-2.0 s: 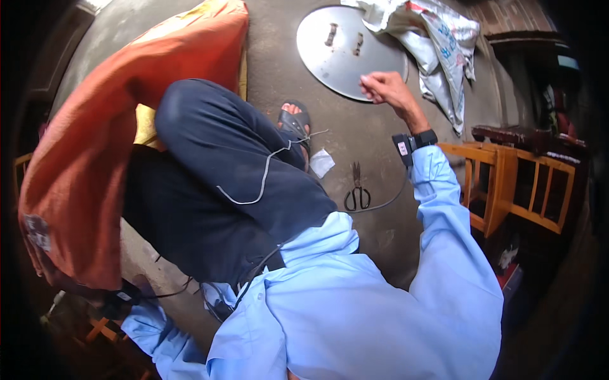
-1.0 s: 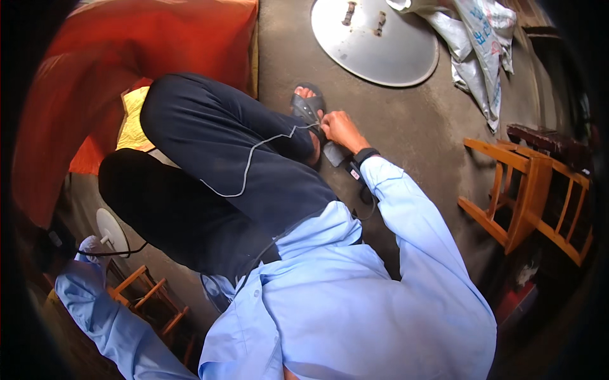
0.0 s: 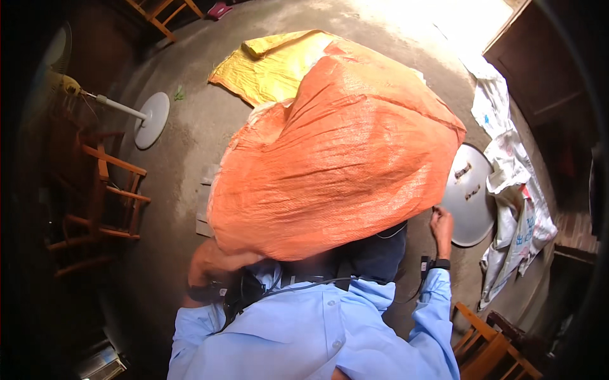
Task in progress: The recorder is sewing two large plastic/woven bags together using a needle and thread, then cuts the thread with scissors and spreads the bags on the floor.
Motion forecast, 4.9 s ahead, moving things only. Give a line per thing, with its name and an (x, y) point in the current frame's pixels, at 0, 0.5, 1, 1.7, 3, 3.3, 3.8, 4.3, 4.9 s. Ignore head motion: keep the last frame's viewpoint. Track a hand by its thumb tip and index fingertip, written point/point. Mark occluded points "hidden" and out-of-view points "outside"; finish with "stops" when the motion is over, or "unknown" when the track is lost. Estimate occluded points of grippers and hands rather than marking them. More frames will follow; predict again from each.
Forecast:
orange woven sack: (338, 157) (331, 155) (344, 158) (365, 30) (396, 134) (428, 129) (428, 152) (401, 120) (388, 131)
left hand: (258, 260)/(266, 239) (194, 207)/(227, 202) (273, 126)/(278, 126) unknown
right hand: (434, 212)/(435, 207) (438, 161)/(435, 163) (452, 162)/(448, 154) (509, 115)/(505, 103) (461, 45)/(448, 38) (536, 79)/(522, 59) (446, 133)/(440, 123) (472, 106)/(462, 95) (505, 75)/(490, 65)

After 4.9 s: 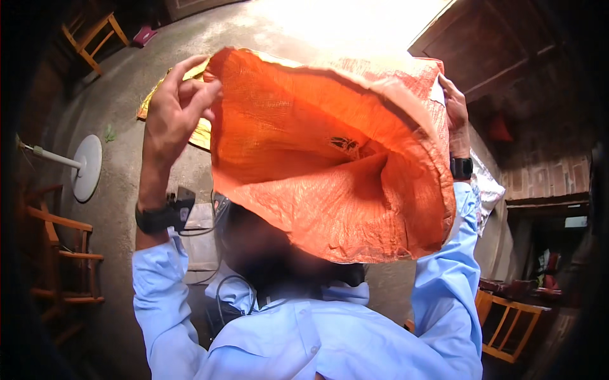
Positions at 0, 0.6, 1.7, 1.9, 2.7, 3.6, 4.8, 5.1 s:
orange woven sack: (338, 152) (366, 131) (333, 51) (337, 89) (313, 172) (301, 126) (308, 111) (308, 111)
left hand: (219, 88)/(213, 67) (323, 166)/(330, 170) outside (214, 43)/(232, 44) (225, 158)/(225, 155) (236, 155)/(240, 162) (180, 209)/(184, 202) (188, 155)/(189, 152)
right hand: (443, 76)/(429, 69) (467, 49)/(440, 39) (474, 53)/(468, 49) (417, 29)/(421, 22) (376, 164)/(387, 156) (347, 128)/(343, 119) (414, 170)/(410, 170) (428, 147)/(425, 147)

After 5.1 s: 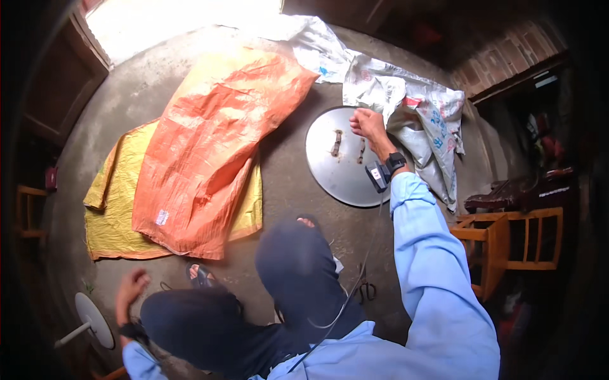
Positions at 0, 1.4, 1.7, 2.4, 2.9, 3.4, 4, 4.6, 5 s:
orange woven sack: (214, 142) (214, 142) (214, 142) (214, 142) (214, 142) (214, 142) (214, 142) (214, 142) (224, 180)
white woven sack with a blue spot: (312, 43) (312, 43) (312, 43) (313, 40) (270, 50) (261, 93) (255, 115) (263, 113) (268, 117)
left hand: (145, 279)/(144, 273) (249, 154)/(238, 140) (249, 156)/(238, 141) (252, 153)/(240, 139) (259, 144)/(247, 132) (208, 183)/(208, 175) (213, 235)/(214, 211) (224, 201)/(228, 187) (176, 147)/(164, 137)
right hand: (354, 112)/(352, 113) (336, 91)/(339, 92) (337, 86)/(340, 88) (339, 78)/(336, 79) (329, 68)/(311, 64) (262, 144)/(264, 142) (260, 179)/(255, 176) (259, 152)/(259, 151) (285, 184)/(286, 183)

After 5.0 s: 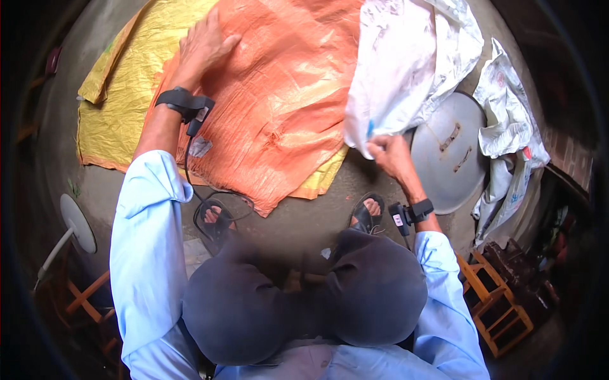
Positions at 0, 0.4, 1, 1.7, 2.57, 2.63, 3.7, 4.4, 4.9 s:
orange woven sack: (281, 85) (264, 98) (238, 99) stops
white woven sack with a blue spot: (411, 65) (402, 65) (392, 58) (385, 71) (526, 223) (508, 256) (119, 227) (154, 259) (184, 190)
left hand: (236, 31)/(220, 10) (206, 35)/(204, 34) (272, 134)/(286, 97) (329, 169)/(328, 133) unknown
right hand: (372, 147)/(371, 143) (353, 123)/(358, 132) (354, 125)/(363, 139) (349, 189)/(354, 176) unknown

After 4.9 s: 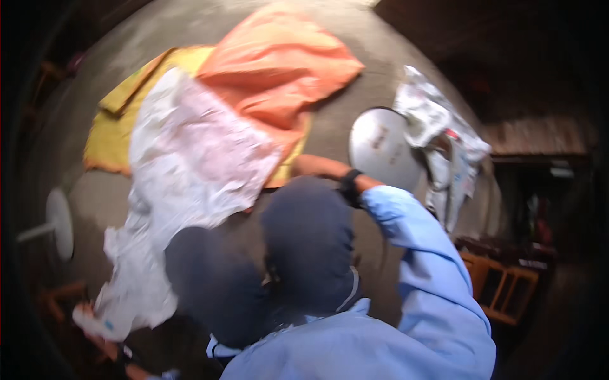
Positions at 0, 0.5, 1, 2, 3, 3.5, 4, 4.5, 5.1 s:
white woven sack with a blue spot: (186, 176) (139, 226) (134, 229) (194, 173) (216, 175) (220, 167) (222, 168) (227, 219) (234, 218)
left hand: (84, 316)/(85, 307) (163, 257)/(164, 256) (218, 190)/(206, 192) (125, 330)/(119, 323) (183, 189)/(183, 174) (190, 105)/(184, 93) (189, 117)/(183, 104) (207, 213)/(210, 196) (223, 214)/(241, 200)
right hand: (288, 184)/(288, 178) (279, 122)/(282, 119) (214, 244)/(214, 201) (273, 159)/(279, 148) (308, 228)/(317, 221) (305, 238)/(311, 224) (287, 184)/(294, 178) (307, 255)/(311, 250) (265, 197)/(258, 184)

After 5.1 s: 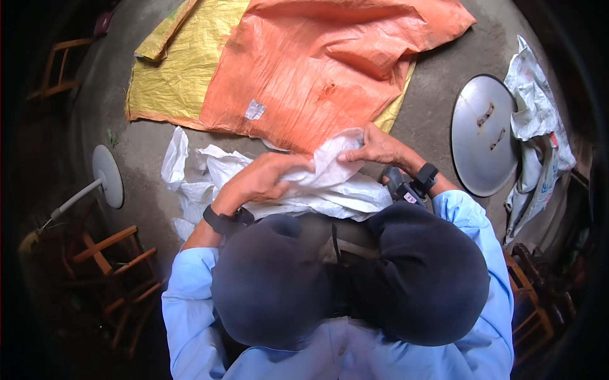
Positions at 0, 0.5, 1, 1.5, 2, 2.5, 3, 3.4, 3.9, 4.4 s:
white woven sack with a blue spot: (300, 185) (296, 180) (254, 191) (126, 186) (225, 146) (226, 161) (221, 188) (216, 163) (243, 164) (242, 174)
left hand: (286, 181)/(310, 165) (288, 161)/(286, 146) (174, 190)/(171, 189) (35, 223)/(32, 199) (290, 186)/(302, 179) (285, 214)/(298, 200) (250, 238)/(245, 235) (284, 154)/(282, 161) (283, 184)/(291, 179) (274, 211)/(277, 208)
right hand: (341, 162)/(333, 140) (353, 149)/(345, 136) (345, 207)/(334, 189) (349, 206)/(345, 190) (338, 171)/(324, 122) (326, 175)/(316, 160) (323, 236)/(323, 235) (362, 155)/(355, 153) (355, 124)/(352, 122) (347, 209)/(333, 187)

